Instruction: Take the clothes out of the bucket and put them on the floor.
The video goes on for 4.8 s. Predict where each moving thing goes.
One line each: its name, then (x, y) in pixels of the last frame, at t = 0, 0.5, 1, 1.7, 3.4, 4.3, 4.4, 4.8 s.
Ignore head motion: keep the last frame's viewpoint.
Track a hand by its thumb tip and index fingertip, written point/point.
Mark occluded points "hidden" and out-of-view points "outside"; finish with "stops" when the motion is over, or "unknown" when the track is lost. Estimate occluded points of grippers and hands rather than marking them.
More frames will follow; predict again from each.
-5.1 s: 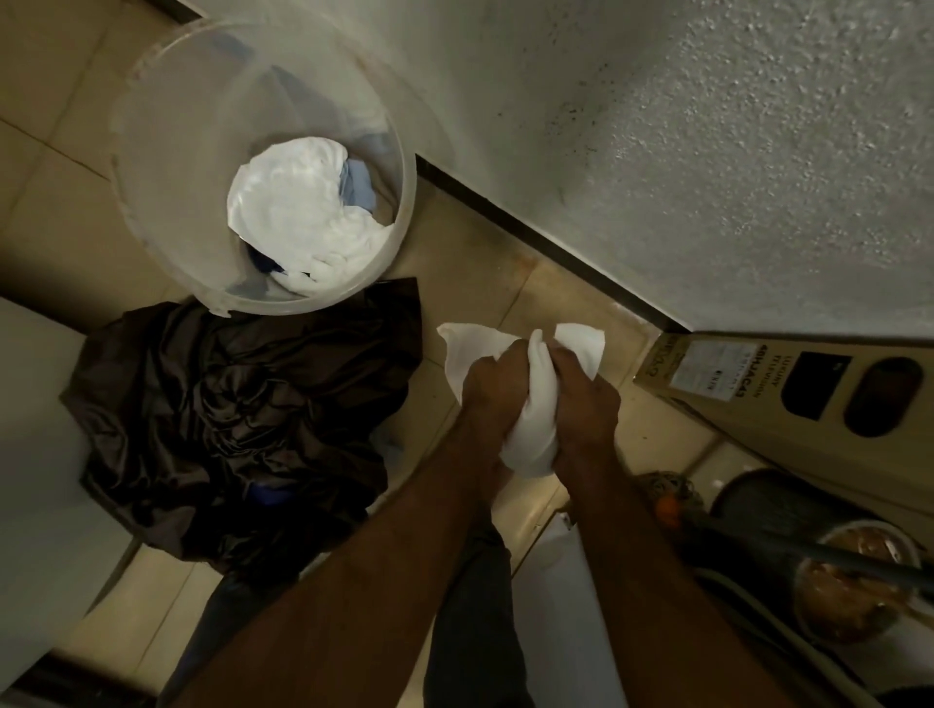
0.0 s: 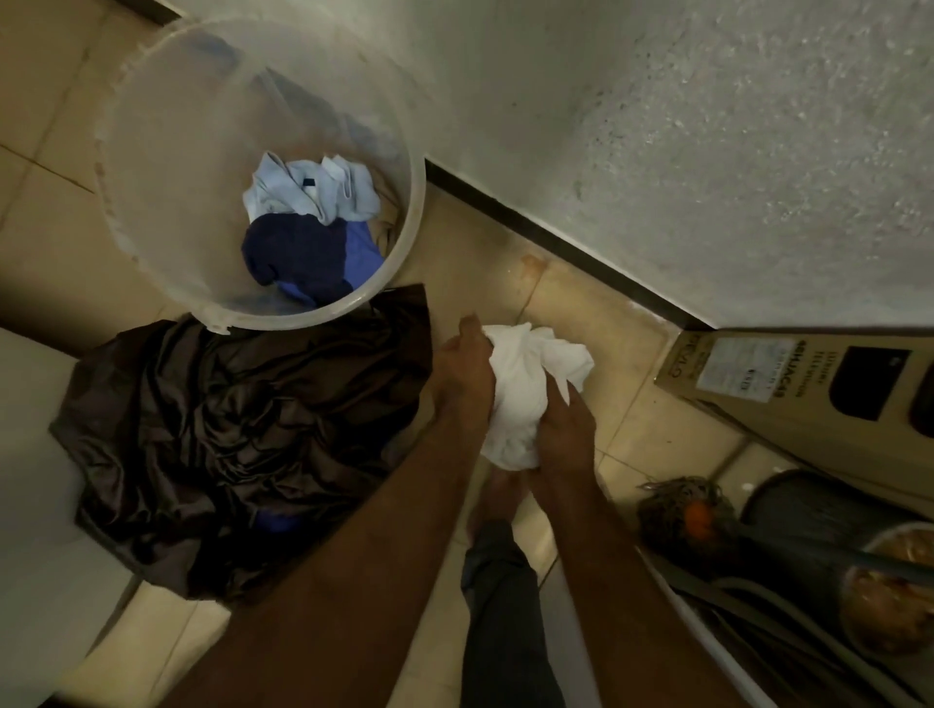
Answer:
white garment: (522, 387) (518, 364) (546, 356) stops
bunch of navy and light blue clothes: (311, 234) (311, 234) (311, 234) (311, 234) (300, 255) (351, 354) (355, 362) (351, 416)
right hand: (536, 378)/(531, 373) (536, 351)/(549, 361) (459, 251)/(458, 252) (319, 291)/(312, 292) (256, 230)/(262, 243) unknown

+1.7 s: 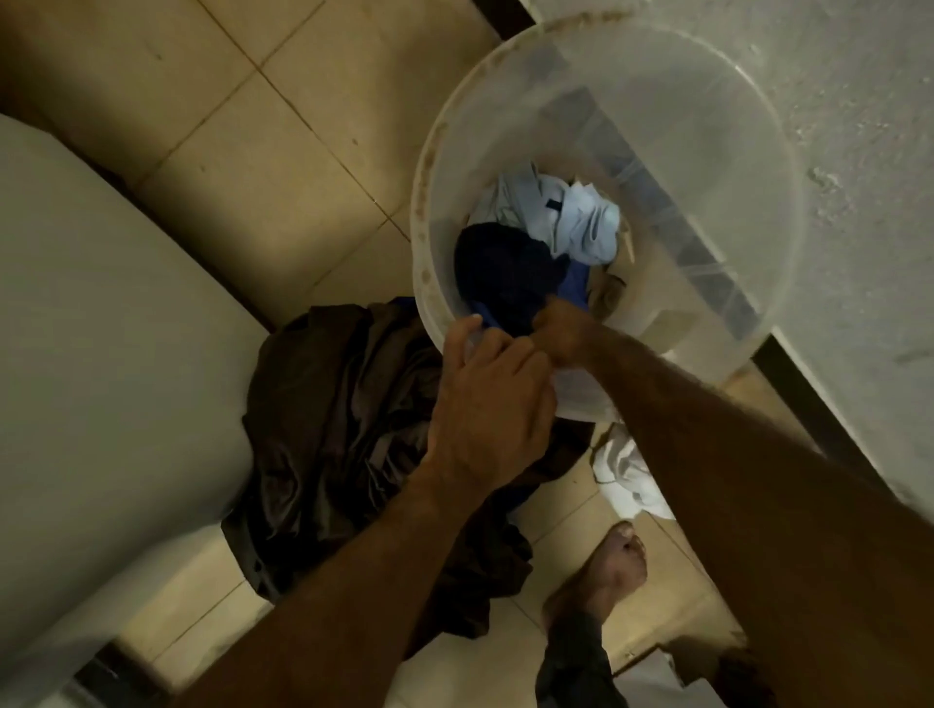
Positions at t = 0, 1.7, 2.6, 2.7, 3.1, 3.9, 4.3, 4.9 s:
bunch of navy and light blue clothes: (533, 255) (611, 338) (604, 465) (603, 476) (563, 527) (383, 466) (380, 480) (408, 451)
left hand: (545, 377)/(533, 387) (629, 359)/(619, 346) unknown
right hand: (536, 338)/(540, 345) (740, 387)/(705, 387) unknown

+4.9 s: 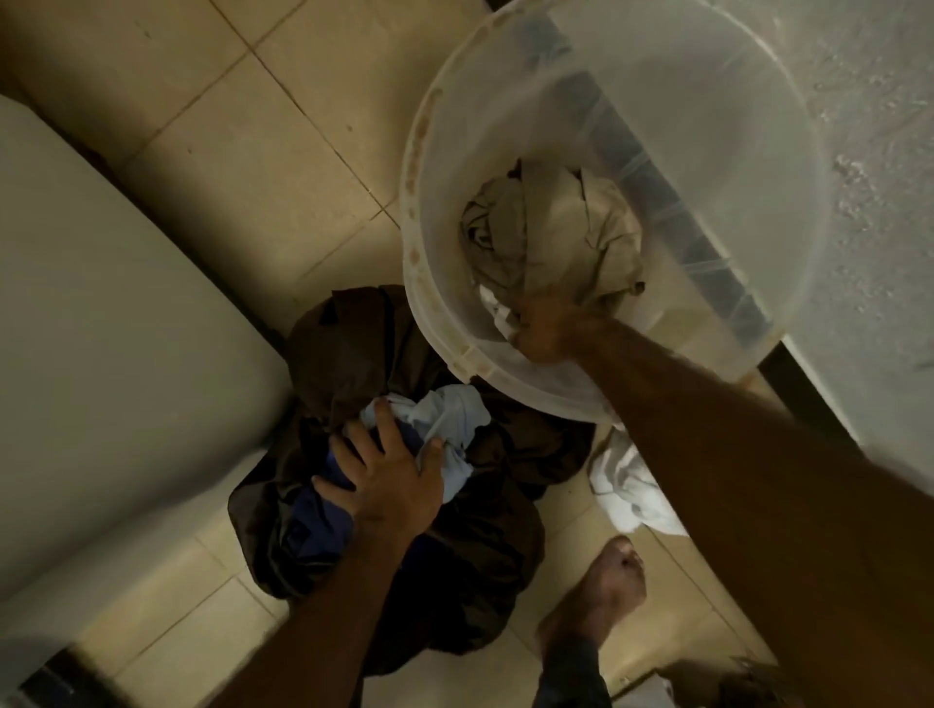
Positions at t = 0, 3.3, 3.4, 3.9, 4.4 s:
bunch of navy and light blue clothes: (394, 453) hidden (452, 429) stops
beige garment: (552, 241) (414, 473) (390, 479) (353, 459) (352, 446)
right hand: (508, 332)/(510, 298) (472, 486)/(512, 437) (399, 526)/(456, 457) (332, 548)/(388, 455) (530, 359)/(532, 357)

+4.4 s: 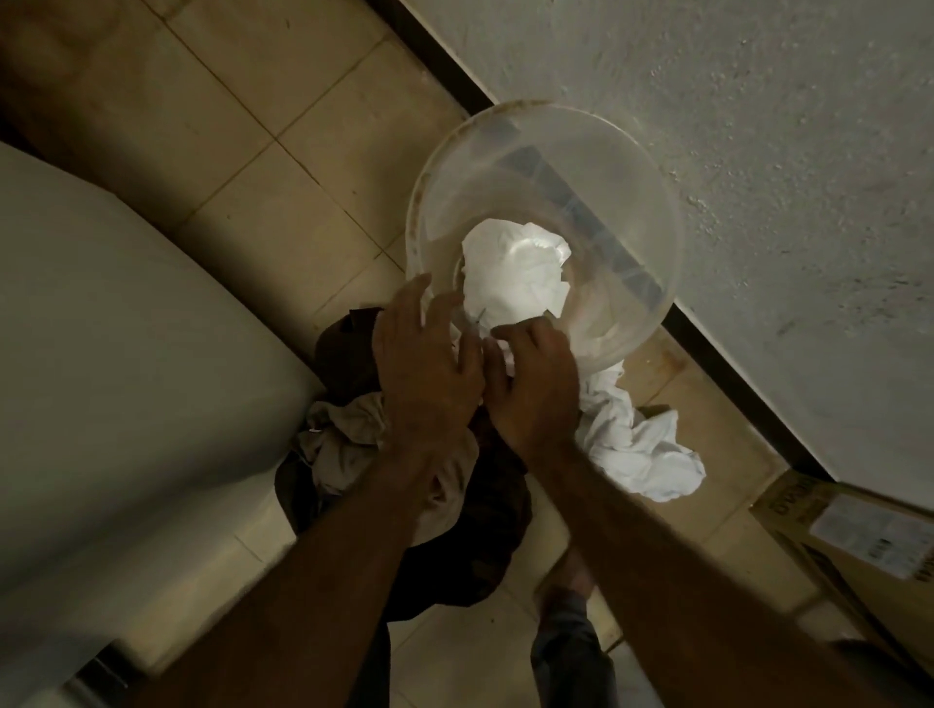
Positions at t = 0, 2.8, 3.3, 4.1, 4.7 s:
white garment: (514, 272) (629, 425) (659, 478) (705, 434) (712, 408)
right hand: (497, 333)/(500, 336) (667, 406)/(661, 421) (706, 447)/(660, 443) (720, 494)/(718, 491) (658, 495)/(646, 499)

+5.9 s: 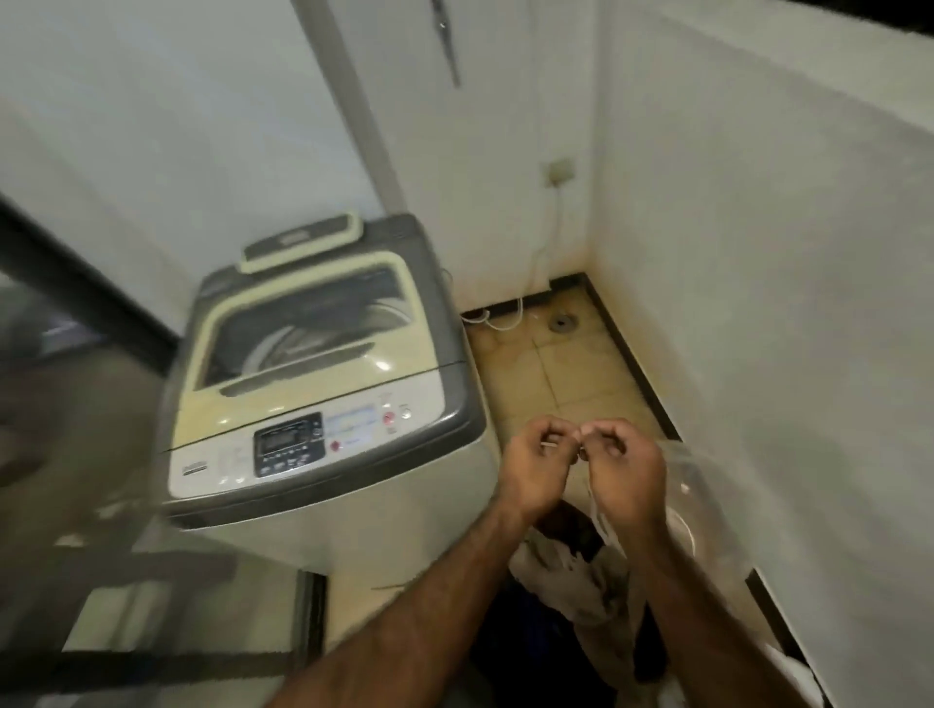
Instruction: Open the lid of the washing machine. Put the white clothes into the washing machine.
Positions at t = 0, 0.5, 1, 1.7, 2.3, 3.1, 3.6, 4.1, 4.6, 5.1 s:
washing machine lid: (304, 339) (304, 339) (287, 328) (244, 297) (222, 226) (215, 186) (202, 189) (194, 202) hidden hidden
left hand: (576, 434)/(580, 440) (300, 395)/(300, 394) (273, 382)/(275, 362) (222, 320)/(215, 310) (192, 231)/(185, 220) (196, 159)/(189, 146) (204, 166)/(186, 144) (365, 261)/(361, 229) (662, 471)/(666, 440) (713, 624)/(718, 601)
right hand: (587, 430)/(581, 430) (329, 392)/(331, 388) (310, 365)/(305, 356) (260, 310)/(263, 302) (235, 220)/(236, 203) (262, 182)/(235, 127) (259, 196)/(227, 121) (366, 269)/(374, 217) (667, 487)/(696, 449) (778, 697)/(806, 691)

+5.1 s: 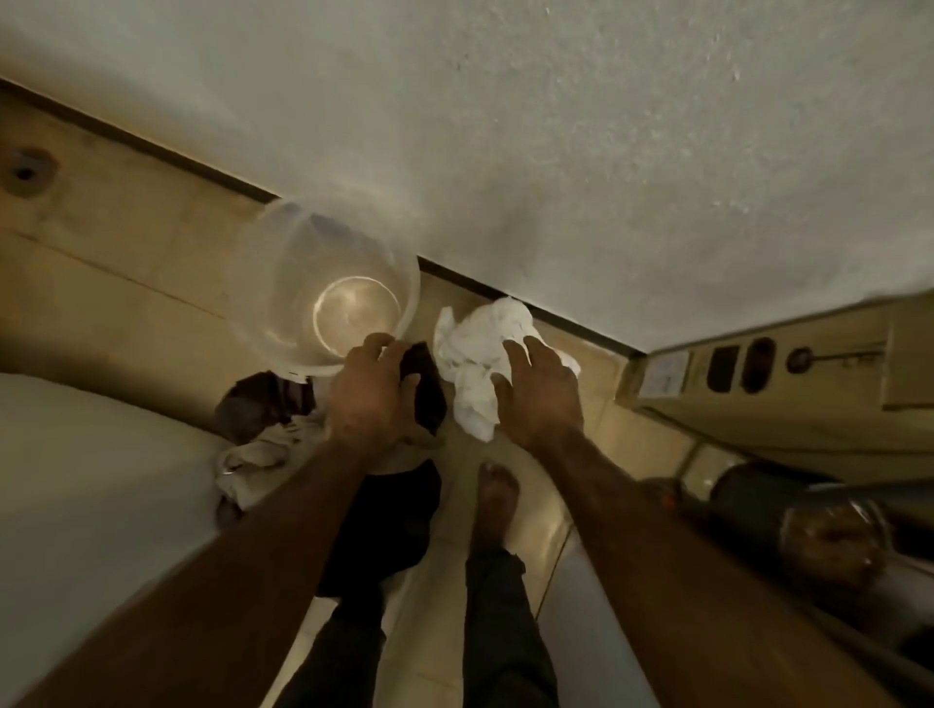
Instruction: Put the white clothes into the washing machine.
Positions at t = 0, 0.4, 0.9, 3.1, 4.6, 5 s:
bundle of white clothes: (485, 355) (485, 355) (485, 355) (471, 314) hidden hidden
left hand: (417, 375)/(408, 347) (452, 400)/(437, 375) (475, 415)/(445, 356) (478, 414)/(476, 339) unknown
right hand: (499, 374)/(512, 343) (516, 395)/(530, 379) (522, 381)/(543, 371) (475, 351)/(504, 317) unknown

